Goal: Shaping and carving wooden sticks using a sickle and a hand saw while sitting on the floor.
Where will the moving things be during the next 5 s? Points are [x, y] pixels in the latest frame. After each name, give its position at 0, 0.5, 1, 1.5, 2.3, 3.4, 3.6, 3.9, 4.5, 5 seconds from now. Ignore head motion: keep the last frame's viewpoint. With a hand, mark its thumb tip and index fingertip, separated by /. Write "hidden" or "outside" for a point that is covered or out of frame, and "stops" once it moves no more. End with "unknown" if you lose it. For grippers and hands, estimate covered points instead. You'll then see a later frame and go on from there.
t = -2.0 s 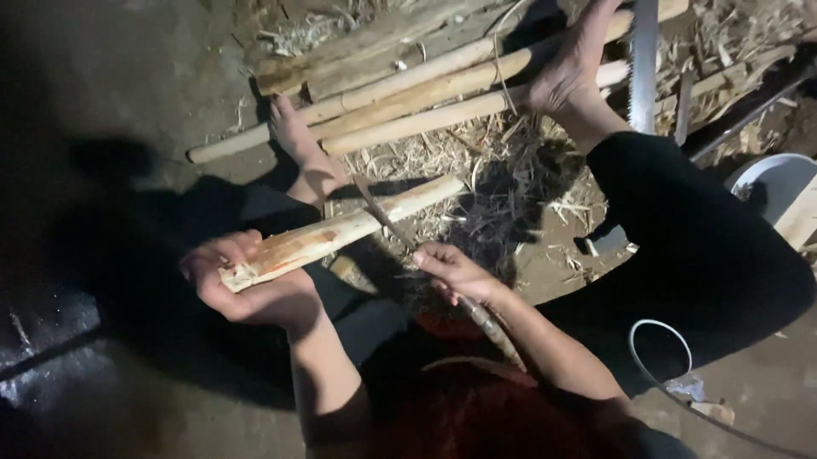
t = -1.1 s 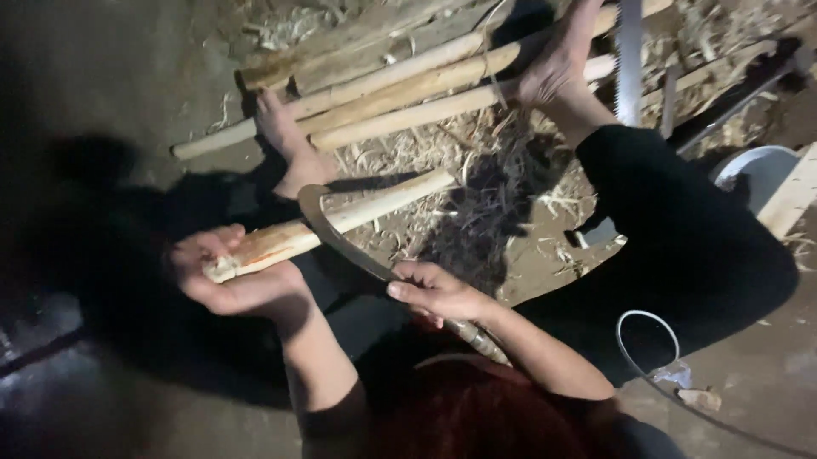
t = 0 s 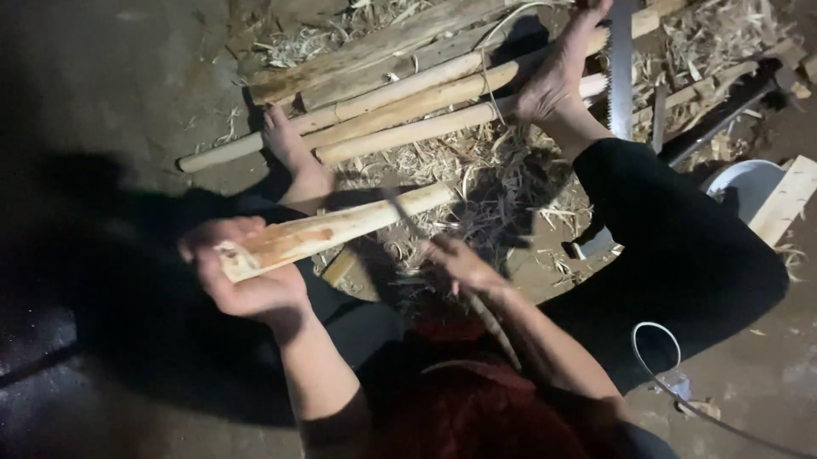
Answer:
curved sickle with wooden handle: [443, 249] [394, 286] [405, 273] [413, 269] [404, 278] [412, 270] [444, 246] [426, 257] [416, 261] [432, 251]
left hand: [198, 255]/[217, 246] [197, 267]/[228, 267] [204, 268]/[230, 271] [201, 261]/[229, 266] [196, 261]/[229, 269] [194, 249]/[210, 241] [190, 245]/[214, 233] [207, 238]/[231, 221] [203, 257]/[233, 241] [186, 285]/[232, 246]
right hand: [425, 244]/[426, 253] [392, 286]/[397, 296] [396, 269]/[404, 280] [402, 268]/[413, 275] [394, 291]/[398, 282] [398, 281]/[400, 271] [428, 246]/[429, 246] [414, 264]/[412, 255] [408, 267]/[412, 264] [419, 254]/[421, 252]

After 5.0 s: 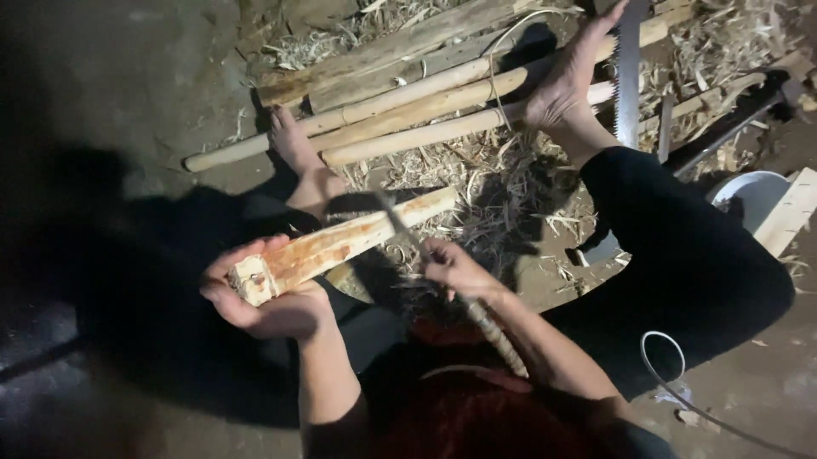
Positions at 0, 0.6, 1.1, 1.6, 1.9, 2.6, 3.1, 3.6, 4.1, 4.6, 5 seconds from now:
tapered wooden stick with orange patches: [345, 240] [343, 233] [362, 233] [369, 227] [375, 228] [389, 258] [390, 261] [387, 261] [388, 262] stops
curved sickle with wooden handle: [437, 265] [414, 275] [472, 243] [447, 261] [470, 260] [449, 291] [436, 315] [427, 297] [420, 299] [420, 319] [423, 309]
left hand: [202, 295]/[246, 257] [216, 261]/[249, 246] [236, 258]/[280, 257] [264, 238]/[293, 246] [277, 225]/[292, 221] [300, 241]/[257, 214] [305, 268]/[234, 237] [299, 274]/[245, 244] [303, 290]/[275, 263] [322, 292]/[287, 275] [313, 299]/[283, 281]
right hand: [424, 269]/[426, 266] [402, 285]/[404, 278] [451, 234]/[455, 234] [433, 263]/[431, 256] [443, 254]/[455, 255] [444, 283]/[443, 300] [441, 321]/[451, 333] [426, 289]/[430, 312] [428, 301]/[436, 324] [427, 323]/[440, 342] [427, 305]/[435, 324]

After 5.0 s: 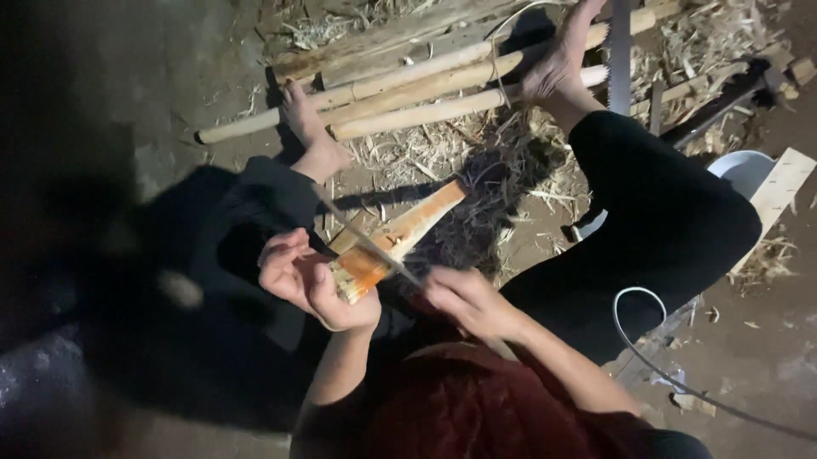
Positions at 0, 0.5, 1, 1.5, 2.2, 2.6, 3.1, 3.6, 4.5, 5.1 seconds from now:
tapered wooden stick with orange patches: [397, 238] [391, 245] [397, 244] [403, 247] [411, 225] [416, 228] [411, 240] [401, 246] [390, 240] [392, 232]
curved sickle with wooden handle: [425, 288] [450, 267] [421, 298] [423, 294] [434, 261] [439, 275] [453, 288] [428, 287] [459, 258] [407, 293]
left hand: [322, 269]/[293, 251] [308, 279]/[291, 264] [322, 287]/[307, 269] [338, 295]/[327, 275] [353, 239]/[357, 237] [366, 247]/[364, 236] [349, 284]/[329, 266] [336, 286]/[319, 275] [303, 286]/[320, 269] [298, 273]/[316, 263]
right hand: [430, 283]/[437, 303] [444, 261]/[448, 278] [429, 307]/[407, 250] [427, 303]/[404, 264] [429, 279]/[424, 234] [441, 288]/[445, 235] [470, 302]/[464, 274] [434, 289]/[439, 290] [468, 243]/[455, 238] [422, 309]/[401, 275]

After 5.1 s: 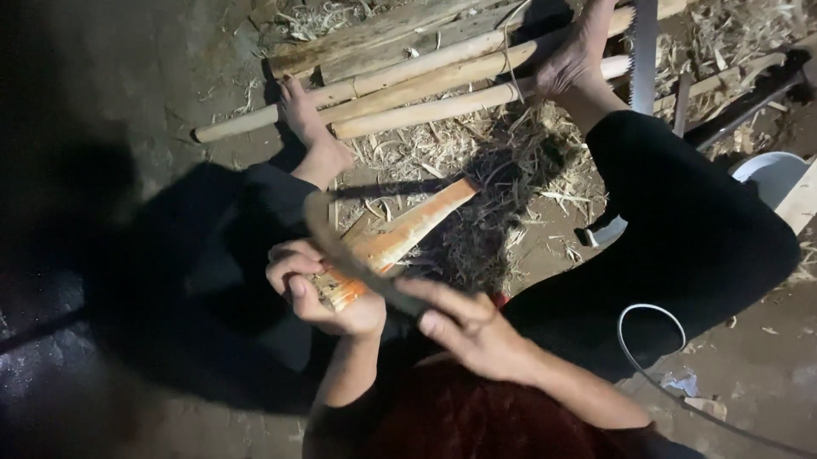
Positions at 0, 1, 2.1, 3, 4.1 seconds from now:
tapered wooden stick with orange patches: [393, 241] [397, 238] [407, 250] [369, 202] [375, 199]
curved sickle with wooden handle: [408, 303] [417, 300] [474, 235] [497, 234] [489, 225]
left hand: [295, 285]/[314, 273] [285, 289]/[266, 238] [310, 264]/[351, 257] [235, 213]/[286, 197] [264, 220]/[314, 193]
right hand: [424, 320]/[402, 284] [431, 314]/[409, 285] [461, 233]/[472, 226] [491, 232]/[485, 234] [495, 225]/[479, 240]

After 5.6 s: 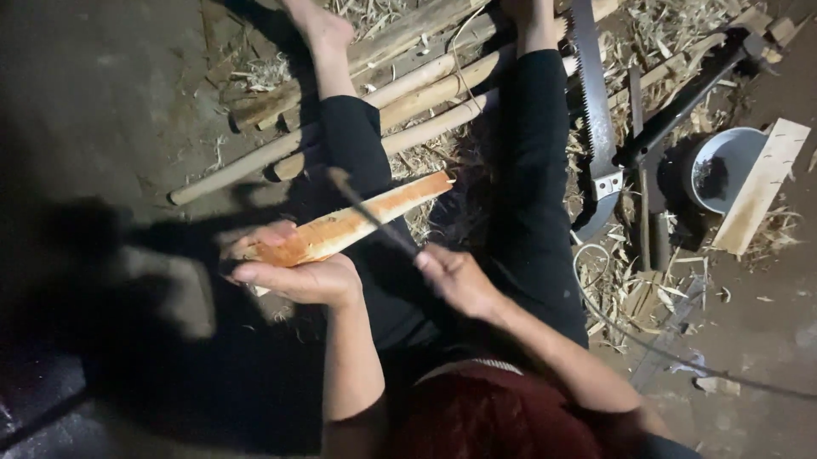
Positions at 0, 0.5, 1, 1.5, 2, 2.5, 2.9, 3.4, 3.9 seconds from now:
tapered wooden stick with orange patches: [350, 226] [344, 232] [342, 231] [349, 239] [369, 237] [369, 228] [364, 227] [362, 230] [374, 234]
curved sickle with wooden handle: [420, 258] [430, 234] [405, 253] [434, 241] [456, 238] [453, 235] [454, 228] [434, 239] [458, 211]
left hand: [240, 273]/[246, 242] [229, 293]/[252, 259] [217, 283]/[228, 256] [247, 289]/[244, 259] [264, 294]/[276, 252] [255, 282]/[276, 238] [252, 277]/[268, 238] [246, 288]/[265, 247] [274, 274]/[270, 248]
right hand: [423, 259]/[420, 273] [429, 233]/[426, 231] [411, 264]/[406, 259] [434, 245]/[434, 245] [453, 237]/[451, 237] [451, 230]/[448, 236] [453, 225]/[453, 230] [433, 241]/[437, 237] [456, 207]/[457, 215]

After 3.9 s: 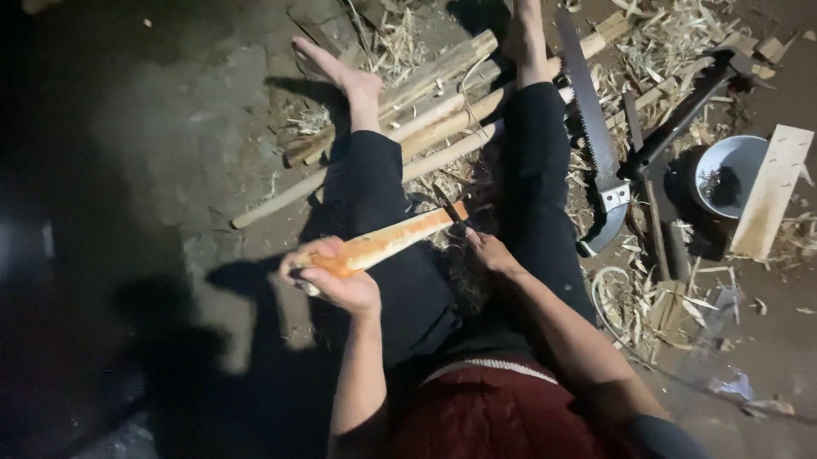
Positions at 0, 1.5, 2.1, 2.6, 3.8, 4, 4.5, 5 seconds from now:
tapered wooden stick with orange patches: [383, 242] [338, 257] [333, 247] [327, 252] [338, 252] [336, 255] [328, 258] [328, 257]
curved sickle with wooden handle: [471, 233] [452, 261] [441, 269] [460, 264] [431, 290] [452, 275] [434, 283] [446, 275]
left hand: [299, 274]/[297, 256] [222, 306]/[245, 283] [202, 284]/[223, 273] [203, 282]/[218, 262] [220, 294]/[246, 272] [216, 295]/[243, 274] [207, 306]/[234, 263] [210, 307]/[241, 264]
right hand: [468, 229]/[471, 238] [447, 262]/[448, 260] [437, 275]/[443, 269] [454, 265]/[463, 264] [435, 301]/[439, 297] [459, 278]/[463, 284] [439, 293]/[450, 302] [447, 282]/[457, 288]

